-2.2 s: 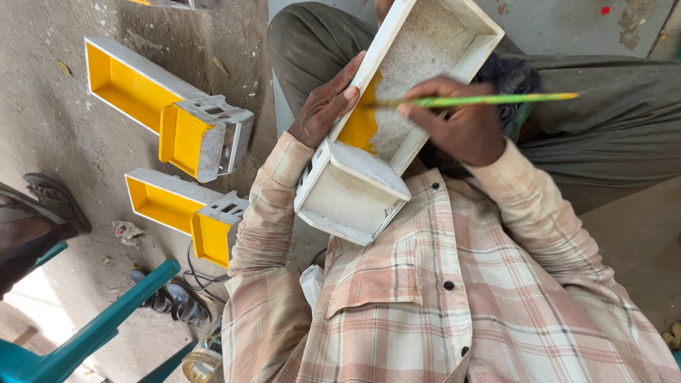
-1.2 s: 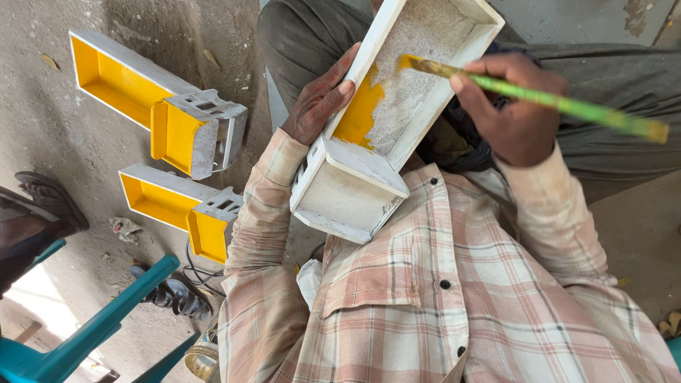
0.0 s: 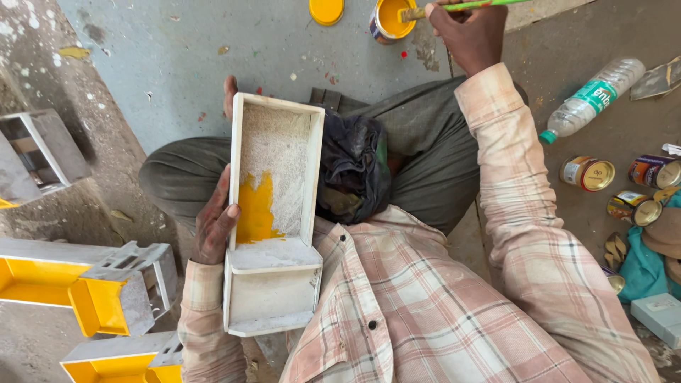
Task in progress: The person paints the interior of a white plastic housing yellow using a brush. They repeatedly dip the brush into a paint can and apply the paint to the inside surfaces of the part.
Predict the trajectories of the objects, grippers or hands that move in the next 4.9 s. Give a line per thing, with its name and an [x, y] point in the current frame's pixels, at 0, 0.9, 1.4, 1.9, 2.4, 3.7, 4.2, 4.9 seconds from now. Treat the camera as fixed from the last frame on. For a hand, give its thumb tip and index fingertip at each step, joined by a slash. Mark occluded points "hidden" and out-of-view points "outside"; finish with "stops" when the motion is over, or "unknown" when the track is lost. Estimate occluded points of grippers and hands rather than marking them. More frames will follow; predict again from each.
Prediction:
white toy truck housing: [275, 215] [299, 176] [242, 185] [233, 173] [227, 171] [233, 189] stops
green paintbrush: [468, 5] outside [365, 106] [261, 134] [248, 131] [270, 149] [282, 140] [296, 135]
left hand: [235, 206]/[229, 168] [259, 161]/[253, 126] [207, 182]/[204, 143] [199, 169]/[197, 133] [194, 168]/[190, 131] [202, 187]/[197, 153] [207, 184]/[200, 148] [206, 184]/[201, 149]
right hand: [429, 0]/[432, 1] outside [361, 115]/[364, 107] [251, 176]/[251, 167] [243, 171]/[245, 160] [256, 183]/[258, 171] [259, 169]/[266, 162] [263, 165]/[269, 161]

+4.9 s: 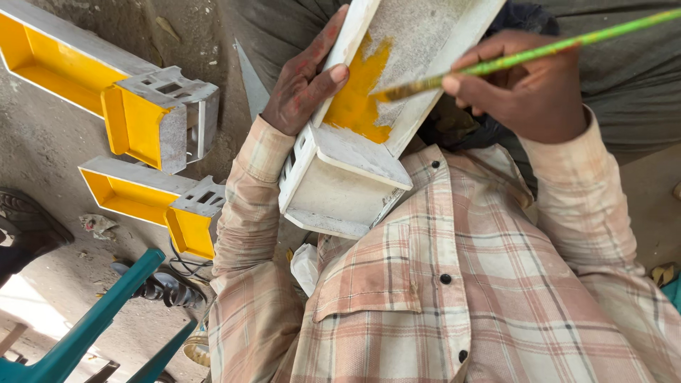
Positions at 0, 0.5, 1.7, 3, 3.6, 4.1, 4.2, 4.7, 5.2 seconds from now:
white toy truck housing: [375, 94] [376, 96] [375, 93] [385, 100] [391, 97] [387, 97] [384, 100] [380, 108] [370, 120]
green paintbrush: [524, 57] [492, 74] [466, 150] [465, 155] [549, 126] outside outside outside outside
left hand: [343, 75]/[342, 14] [343, 77]/[343, 15] [339, 75]/[340, 14] [347, 78]/[348, 22] [352, 76]/[353, 18] [351, 60]/[354, 9] [350, 67]/[351, 14] [349, 72]/[348, 21] [337, 91]/[339, 37]
right hand: [441, 82]/[447, 77] [419, 111]/[422, 100] [409, 141]/[413, 132] [407, 149]/[408, 140] [453, 123]/[462, 114] outside outside outside outside

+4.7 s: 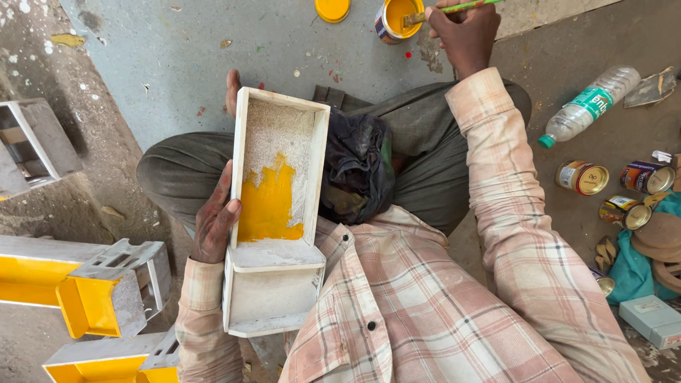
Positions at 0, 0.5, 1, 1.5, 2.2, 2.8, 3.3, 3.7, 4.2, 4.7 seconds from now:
white toy truck housing: [276, 213] [274, 224] [260, 236] [239, 237] [241, 235] [242, 232] [247, 230] [250, 224] [256, 222] [257, 220]
green paintbrush: [455, 9] [493, 37] [430, 110] [291, 168] [291, 202] [299, 232] [337, 181] [322, 199] [315, 188] [296, 177]
left hand: [237, 201]/[231, 166] [234, 216]/[229, 178] [221, 232]/[216, 191] [200, 230]/[198, 188] [201, 227]/[199, 184] [206, 223]/[201, 182] [210, 223]/[205, 180] [214, 220]/[206, 178] [218, 216]/[211, 176] [219, 213]/[212, 173]
right hand: outside [450, 17]/[456, 21] [427, 110]/[437, 108] [277, 204]/[283, 183] [267, 248]/[271, 233] [261, 251]/[266, 243] [289, 178]/[298, 174] [290, 247]/[292, 234] [290, 233]/[292, 220] [281, 227]/[282, 213]

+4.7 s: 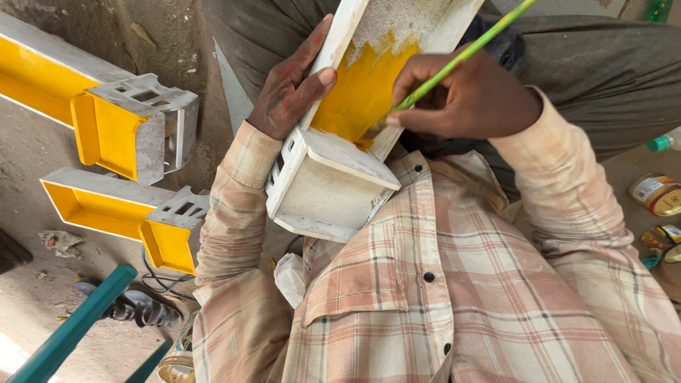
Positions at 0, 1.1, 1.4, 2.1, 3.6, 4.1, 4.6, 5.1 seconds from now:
white toy truck housing: [364, 104] [369, 105] [371, 104] [371, 111] [372, 111] [379, 119] [374, 126] [381, 124]
green paintbrush: [449, 67] [525, 57] [505, 47] [477, 90] [547, 68] [588, 105] outside outside
left hand: [332, 77]/[329, 20] [338, 79]/[334, 24] [339, 77]/[334, 20] [337, 86]/[335, 32] [337, 90]/[336, 42] [344, 96]/[342, 50] [352, 102]/[352, 61] [362, 101]/[356, 58]
right hand: [399, 124]/[403, 108] [450, 96]/[466, 82] [438, 86]/[454, 70] [411, 131]/[419, 115] [475, 41]/[485, 39] [506, 95]/[519, 83] outside outside

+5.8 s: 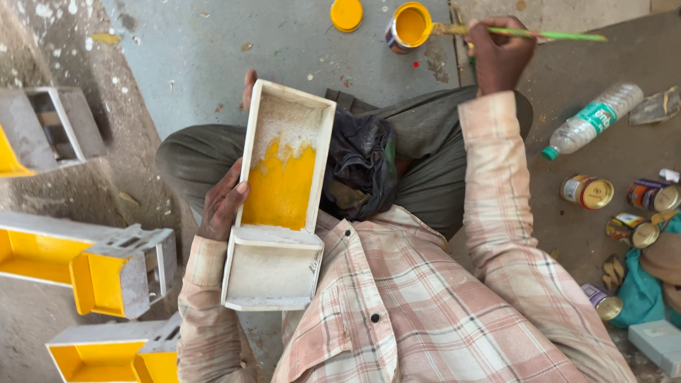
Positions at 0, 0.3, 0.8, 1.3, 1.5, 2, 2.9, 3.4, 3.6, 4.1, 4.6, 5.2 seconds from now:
green paintbrush: [516, 33] [480, 78] [349, 128] [335, 118] [337, 120] [331, 126] [344, 136] [344, 131] [349, 130] [328, 144] [339, 168] [345, 128]
right hand: [474, 5]/[480, 7] [458, 68]/[461, 67] [303, 133]/[307, 119] [292, 119]/[296, 107] [291, 120]/[295, 110] [290, 122]/[293, 113] [300, 143]/[304, 134] [303, 153]/[302, 144] [301, 138]/[305, 129] [295, 178]/[292, 169] [289, 169]/[291, 163] [301, 126]/[306, 120]

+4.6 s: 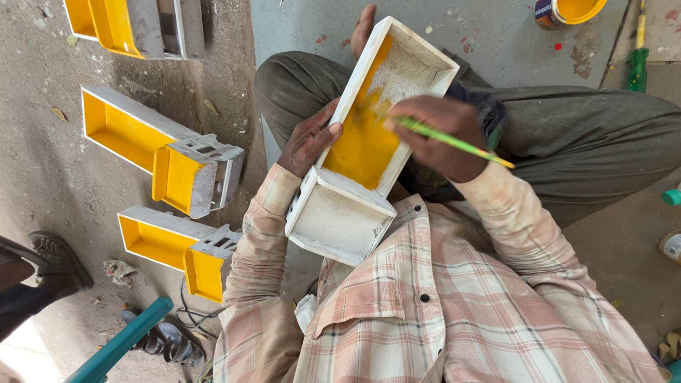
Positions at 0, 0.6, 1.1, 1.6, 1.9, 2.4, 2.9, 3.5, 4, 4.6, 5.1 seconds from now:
white toy truck housing: [366, 146] [366, 148] [363, 149] [363, 152] [364, 150] [356, 152] [349, 152] [351, 154] [359, 150] [352, 145] [352, 138]
green paintbrush: [442, 136] [466, 93] [458, 117] [443, 111] [450, 118] [652, 86] [646, 7] [671, 35] [638, 97] [452, 124] [453, 105]
left hand: [338, 127]/[346, 99] [337, 129]/[345, 101] [335, 128]/[344, 101] [334, 129]/[345, 103] [335, 128]/[345, 101] [330, 123]/[343, 98] [324, 121]/[333, 99] [325, 126]/[335, 100] [331, 129]/[345, 102] [327, 123]/[339, 95] [326, 115]/[338, 89]
right hand: [386, 121]/[390, 115] [416, 77]/[423, 72] [408, 100]/[416, 92] [401, 95]/[409, 90] [406, 105]/[413, 98] [600, 50]/[613, 44] outside outside/[639, 2] [613, 81]/[622, 82] [404, 114]/[408, 107] [402, 93]/[407, 81]

